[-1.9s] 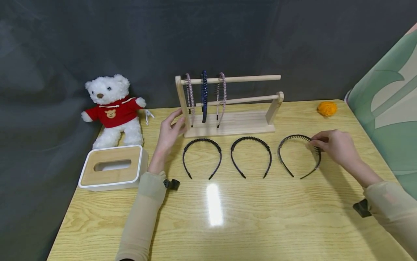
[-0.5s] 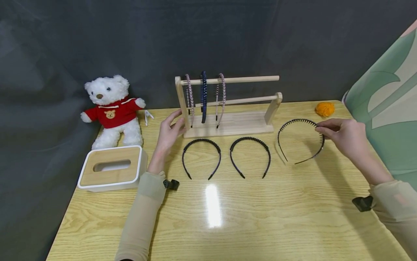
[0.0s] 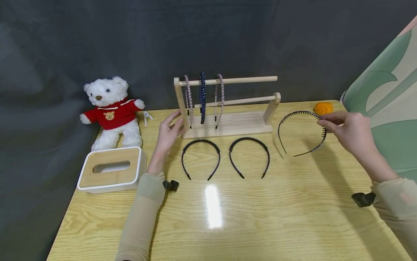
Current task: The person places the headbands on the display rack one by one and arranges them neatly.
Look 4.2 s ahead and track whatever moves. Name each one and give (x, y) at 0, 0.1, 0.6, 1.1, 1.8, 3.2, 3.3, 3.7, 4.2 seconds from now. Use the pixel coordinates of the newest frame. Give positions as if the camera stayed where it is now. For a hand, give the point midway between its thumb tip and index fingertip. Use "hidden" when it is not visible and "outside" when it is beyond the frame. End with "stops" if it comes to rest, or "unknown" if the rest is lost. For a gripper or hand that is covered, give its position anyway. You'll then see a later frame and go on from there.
blue sparkly headband: (302, 130) (303, 129) (305, 123) (308, 114) (311, 102) (311, 84) (310, 83) (304, 79) (297, 77)
right hand: (326, 121) (327, 120) (329, 118) (332, 110) (335, 101) (336, 80) (335, 79) (329, 76) (322, 72)

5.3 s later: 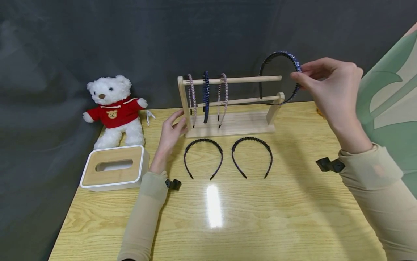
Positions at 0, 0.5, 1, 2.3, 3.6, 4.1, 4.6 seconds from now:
blue sparkly headband: (281, 76) (275, 78) (269, 79) (247, 79) (242, 88) (241, 91) (241, 92)
right hand: (301, 72) (294, 72) (287, 72) (261, 74) (248, 87) (248, 85) (261, 89)

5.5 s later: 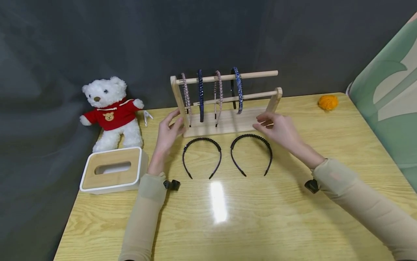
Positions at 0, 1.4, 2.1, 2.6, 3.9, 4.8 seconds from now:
dark beaded toothed headband: (251, 152) (251, 152) (252, 152) (254, 149) (259, 142) (269, 133)
right hand: (260, 123) (261, 137) (261, 136) (264, 133) (273, 126) (286, 120)

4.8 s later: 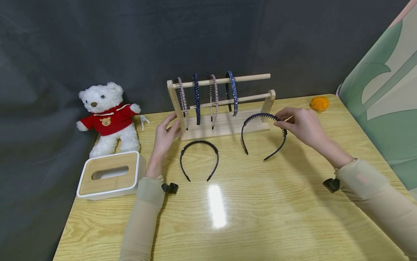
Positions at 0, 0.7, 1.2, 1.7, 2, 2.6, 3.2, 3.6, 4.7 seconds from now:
dark beaded toothed headband: (264, 133) (270, 129) (274, 125) (278, 121) (281, 121) (285, 117) (289, 115) (293, 112) (297, 105)
right hand: (280, 121) (285, 121) (289, 118) (293, 115) (297, 113) (302, 110) (306, 108) (311, 105) (312, 102)

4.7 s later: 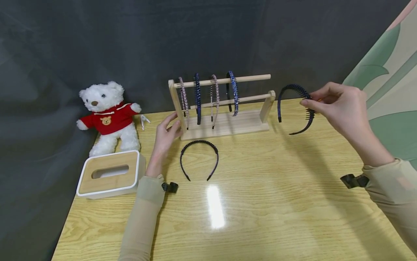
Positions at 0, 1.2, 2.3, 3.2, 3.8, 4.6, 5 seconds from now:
dark beaded toothed headband: (296, 106) (297, 92) (288, 80) (286, 78) (281, 78) (269, 81) (263, 82)
right hand: (312, 103) (309, 91) (300, 79) (295, 75) (288, 76) (277, 78) (271, 79)

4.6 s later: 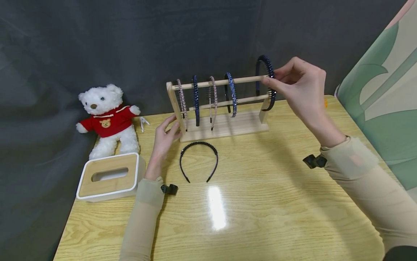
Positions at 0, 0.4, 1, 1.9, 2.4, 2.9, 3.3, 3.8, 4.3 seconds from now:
dark beaded toothed headband: (267, 82) (260, 83) (251, 87) (246, 92) stops
right hand: (275, 79) (268, 79) (258, 82) (253, 86) (256, 80) (250, 81) (228, 109) (212, 143) (211, 147)

